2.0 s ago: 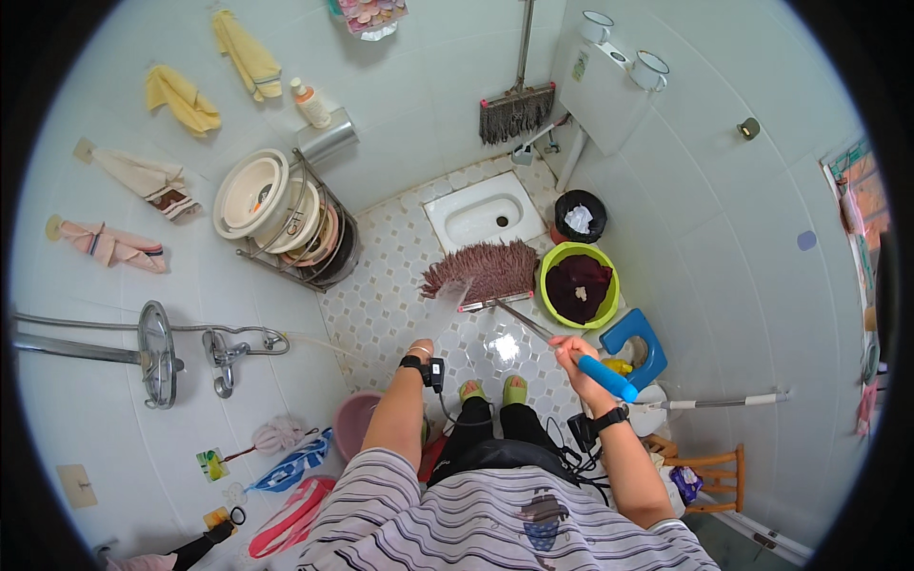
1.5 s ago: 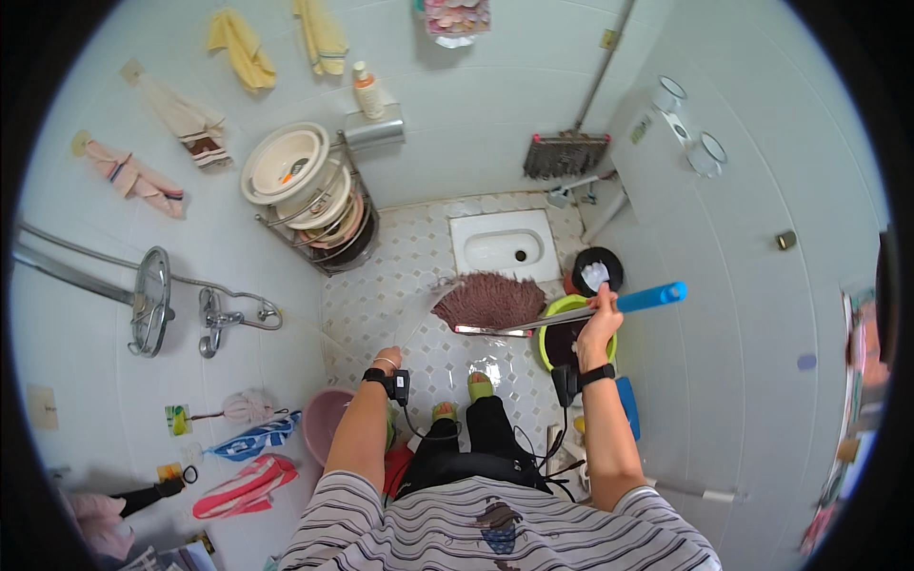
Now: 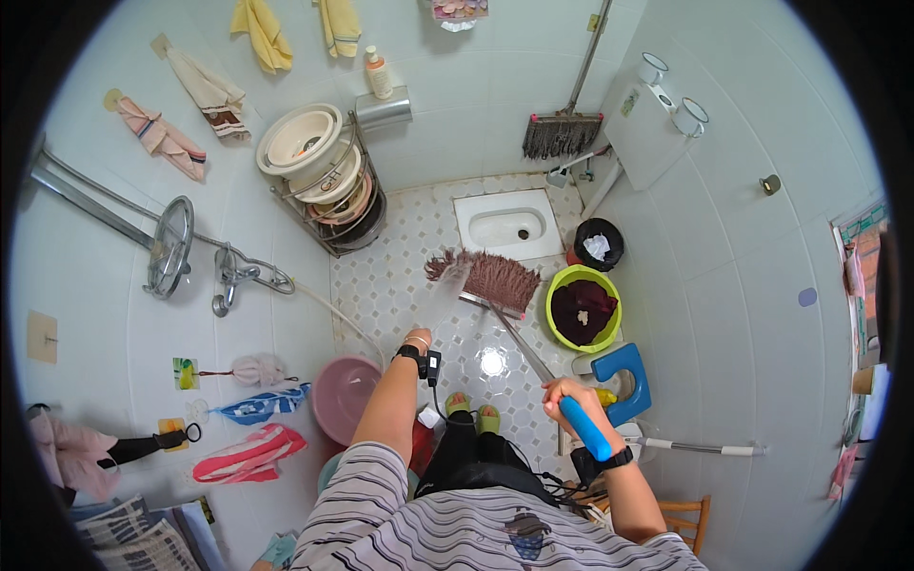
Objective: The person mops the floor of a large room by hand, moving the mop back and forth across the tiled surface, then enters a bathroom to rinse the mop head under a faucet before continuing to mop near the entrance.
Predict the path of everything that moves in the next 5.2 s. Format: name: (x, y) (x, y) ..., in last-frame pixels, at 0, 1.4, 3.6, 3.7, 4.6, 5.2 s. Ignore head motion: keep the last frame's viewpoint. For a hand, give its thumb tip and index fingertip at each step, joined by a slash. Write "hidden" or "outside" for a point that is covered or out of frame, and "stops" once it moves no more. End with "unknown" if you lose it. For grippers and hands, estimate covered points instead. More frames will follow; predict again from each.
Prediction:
brown string mop with blue grip: (520, 343) (535, 354) (526, 172) (530, 170) (532, 303) (566, 334)
translucent water hose: (350, 323) (357, 330) (341, 291) (343, 289) (358, 309) (368, 314)
left hand: (423, 338)/(423, 338) (443, 356)/(440, 354) (417, 312)/(414, 314) (418, 311)/(415, 312) (429, 333)/(428, 329) (450, 347)/(446, 342)
right hand: (548, 400)/(557, 400) (548, 413)/(555, 410) (547, 143)/(553, 152) (550, 142)/(557, 152) (532, 335)/(545, 342) (580, 386)/(591, 390)

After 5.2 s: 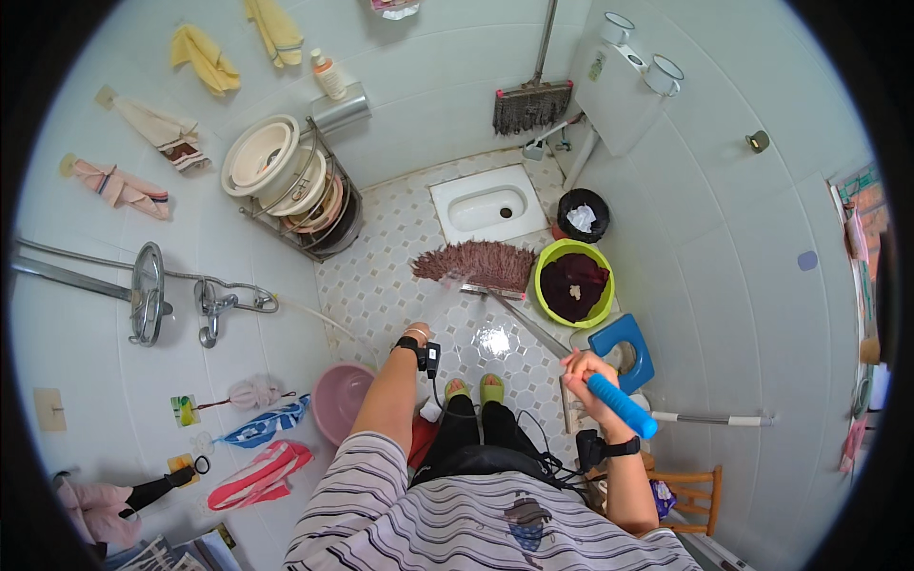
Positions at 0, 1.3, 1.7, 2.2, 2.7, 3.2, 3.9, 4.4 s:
brown string mop with blue grip: (531, 327) (457, 193) (457, 230) (457, 339) (465, 366) (478, 351) (483, 291) (464, 271)
translucent water hose: (336, 324) (301, 334) (307, 333) (313, 335) (305, 342) (321, 335) (309, 324) (295, 334)
left hand: (423, 342)/(419, 337) (366, 338)/(365, 335) (365, 342)/(364, 339) (375, 336)/(375, 336) (402, 335)/(402, 329) (414, 332)/(413, 333) (422, 313)/(420, 314) (388, 328)/(388, 322)
right hand: (554, 381)/(566, 383) (542, 117)/(542, 135) (541, 255)/(553, 268) (487, 389)/(489, 376) (520, 457)/(521, 417) (530, 404)/(517, 386) (522, 334)/(502, 327) (520, 299)/(497, 299)

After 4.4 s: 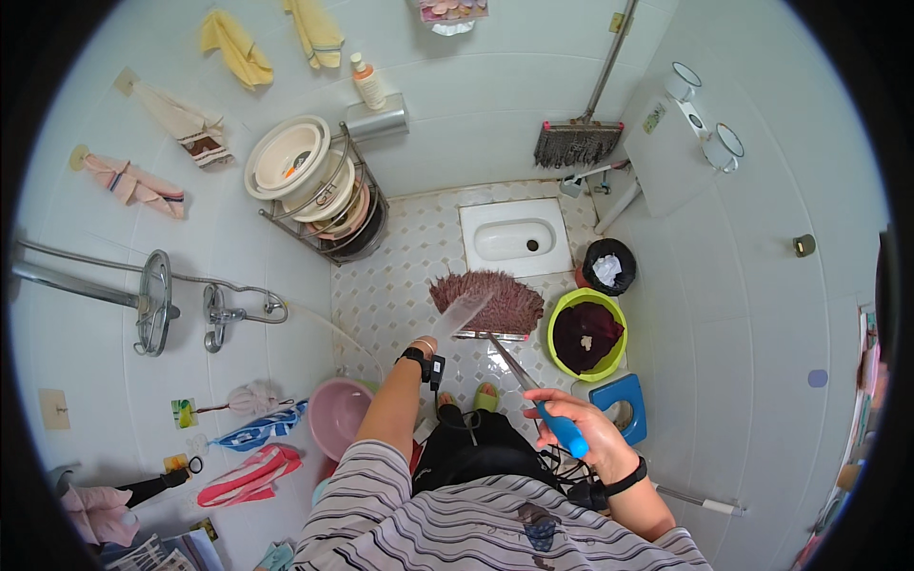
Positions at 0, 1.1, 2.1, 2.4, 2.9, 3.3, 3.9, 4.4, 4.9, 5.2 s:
brown string mop with blue grip: (514, 365) (527, 356) (508, 337) (519, 323) (521, 318) (526, 317) (597, 226) (626, 197) (621, 159) (613, 112)
translucent water hose: (343, 334) (390, 317) (409, 326) stops
left hand: (432, 356)/(434, 350) (449, 262)/(451, 277) (360, 313)/(348, 317) (311, 295)/(294, 299) (312, 309)/(302, 310) (400, 325)/(394, 315) (370, 335)/(368, 334) (383, 339)/(383, 340) (366, 342)/(364, 346) (356, 335)/(353, 340)
right hand: (554, 408)/(535, 398) (545, 404)/(565, 388) (581, 351)/(580, 357) (590, 306)/(588, 317) (567, 302)/(564, 309) (537, 290)/(543, 296) (666, 116)/(673, 145) (721, 75)/(724, 103) (664, 24)/(667, 39) outside

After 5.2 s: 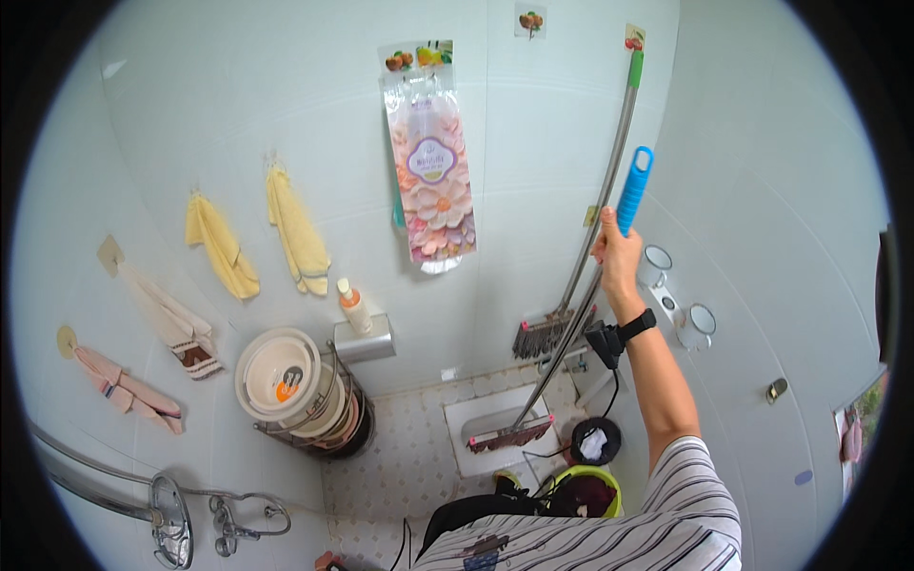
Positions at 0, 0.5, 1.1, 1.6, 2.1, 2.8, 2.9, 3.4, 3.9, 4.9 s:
brown string mop with blue grip: (574, 328) (521, 226) (509, 208) (509, 225) (494, 233) stops
left hand: (342, 546)/(339, 550) (369, 465)/(366, 470) (372, 447)/(369, 452) (376, 458)/(373, 461) (388, 562)/(386, 564) (369, 522)/(369, 523) (376, 526)/(374, 521) outside outside outside
right hand: (607, 208)/(604, 234) (559, 90)/(544, 112) (537, 75)/(518, 88) (535, 79)/(529, 86) (564, 282)/(563, 284) (686, 569)/(691, 569) outside outside outside outside

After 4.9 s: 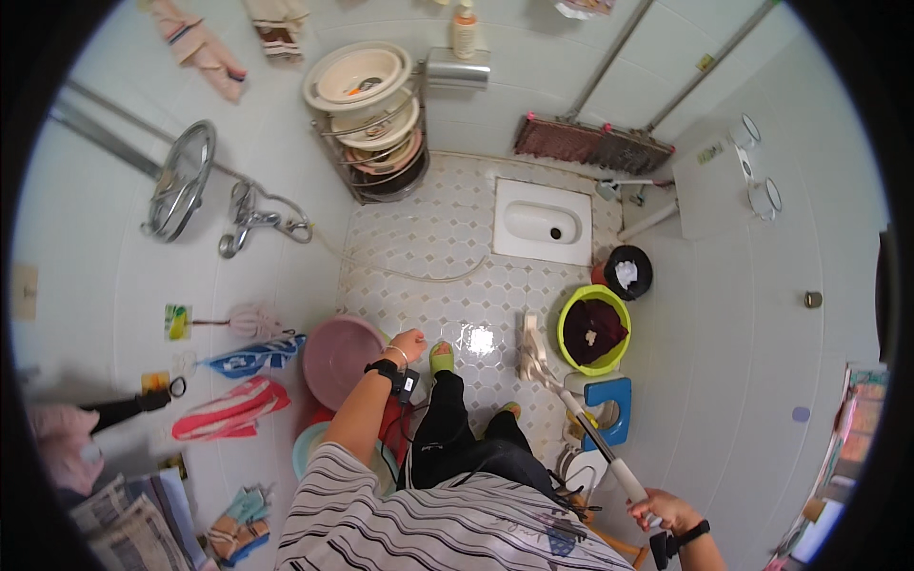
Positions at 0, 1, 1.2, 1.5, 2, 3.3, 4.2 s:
white sponge mop: (586, 425) (537, 474) (540, 503) (528, 525) (509, 523) (533, 330) (475, 326)
left hand: (426, 342)/(422, 337) (514, 445)/(511, 417) (523, 474)/(529, 466) (512, 526)/(513, 523) (498, 535)/(499, 532) (372, 262)/(354, 247) (235, 177)/(225, 185)
right hand: (631, 511)/(631, 506) outside outside outside outside (572, 384)/(561, 386) (555, 435)/(556, 437)

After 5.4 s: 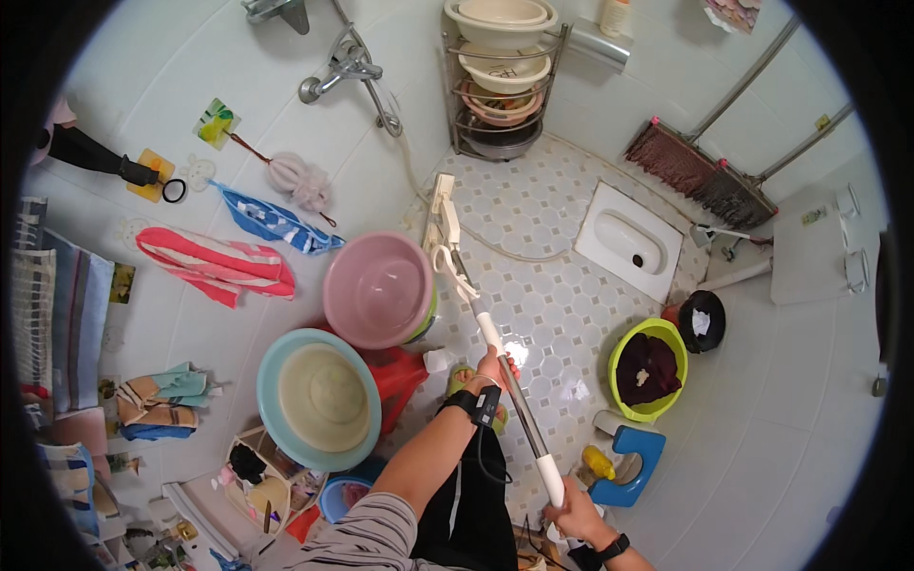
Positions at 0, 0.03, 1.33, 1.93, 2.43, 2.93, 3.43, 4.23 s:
left hand: (490, 343)/(509, 354) (489, 340)/(509, 352) (511, 334)/(512, 349) (509, 352)/(512, 360) (517, 361)/(520, 371) (521, 359)/(523, 368) (522, 357)/(523, 368) (506, 334)/(507, 349)

